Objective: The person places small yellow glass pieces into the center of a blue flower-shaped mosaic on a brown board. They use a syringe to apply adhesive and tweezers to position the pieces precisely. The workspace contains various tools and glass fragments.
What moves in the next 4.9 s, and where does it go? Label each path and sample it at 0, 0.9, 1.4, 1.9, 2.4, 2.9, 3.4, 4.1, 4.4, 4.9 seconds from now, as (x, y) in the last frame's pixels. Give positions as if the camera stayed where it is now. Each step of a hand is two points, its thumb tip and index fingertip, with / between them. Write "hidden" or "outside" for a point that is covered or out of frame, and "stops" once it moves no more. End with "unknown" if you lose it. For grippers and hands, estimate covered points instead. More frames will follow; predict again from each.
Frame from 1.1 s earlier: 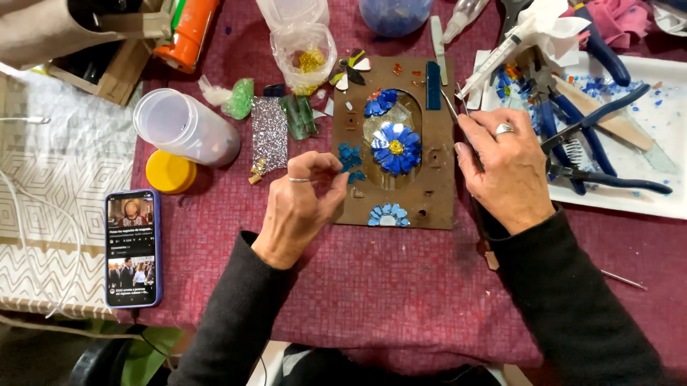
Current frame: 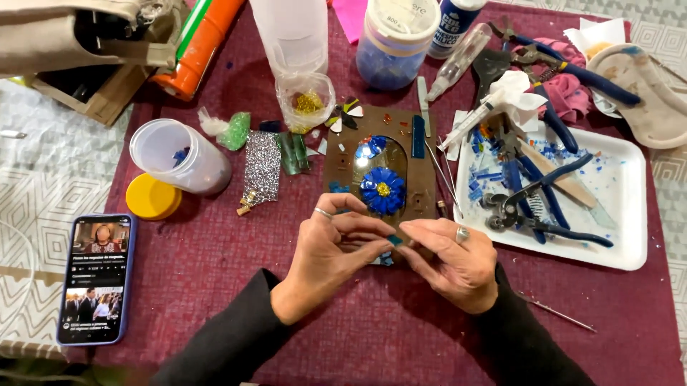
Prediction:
small teal glass piece: (394, 239) (393, 245) (400, 243) (396, 251) (392, 254) (393, 255) (375, 253) (362, 260) stops
left hand: (386, 242)/(362, 207) (376, 234)/(367, 212) (369, 232)/(368, 206) (383, 250)/(398, 244) (382, 252)/(399, 246) (378, 254)/(394, 249) (368, 260)/(370, 247) (358, 271)/(358, 257) stops
right hand: (402, 247)/(408, 224) (405, 251)/(402, 230) (407, 253)/(409, 241) (402, 257)/(406, 250) (393, 257)/(397, 253) (399, 258)/(404, 253) (412, 246)/(416, 241) (414, 239)/(420, 232) (410, 238)/(416, 231) (407, 239)/(413, 232)

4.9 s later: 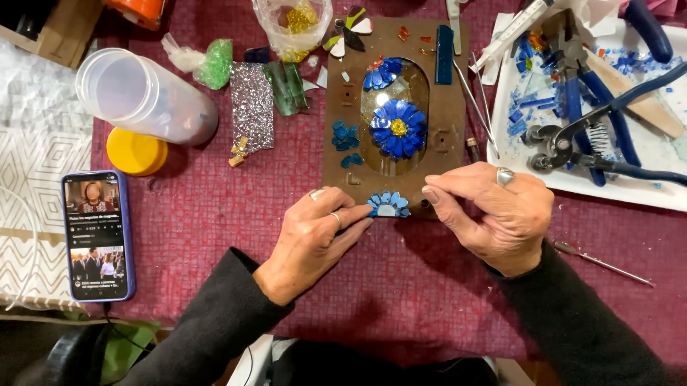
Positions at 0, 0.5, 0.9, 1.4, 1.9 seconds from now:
left hand: (367, 225)/(368, 210) (366, 225)/(368, 209) (365, 226)/(359, 177) (363, 222)/(350, 172) (360, 221)/(345, 167)

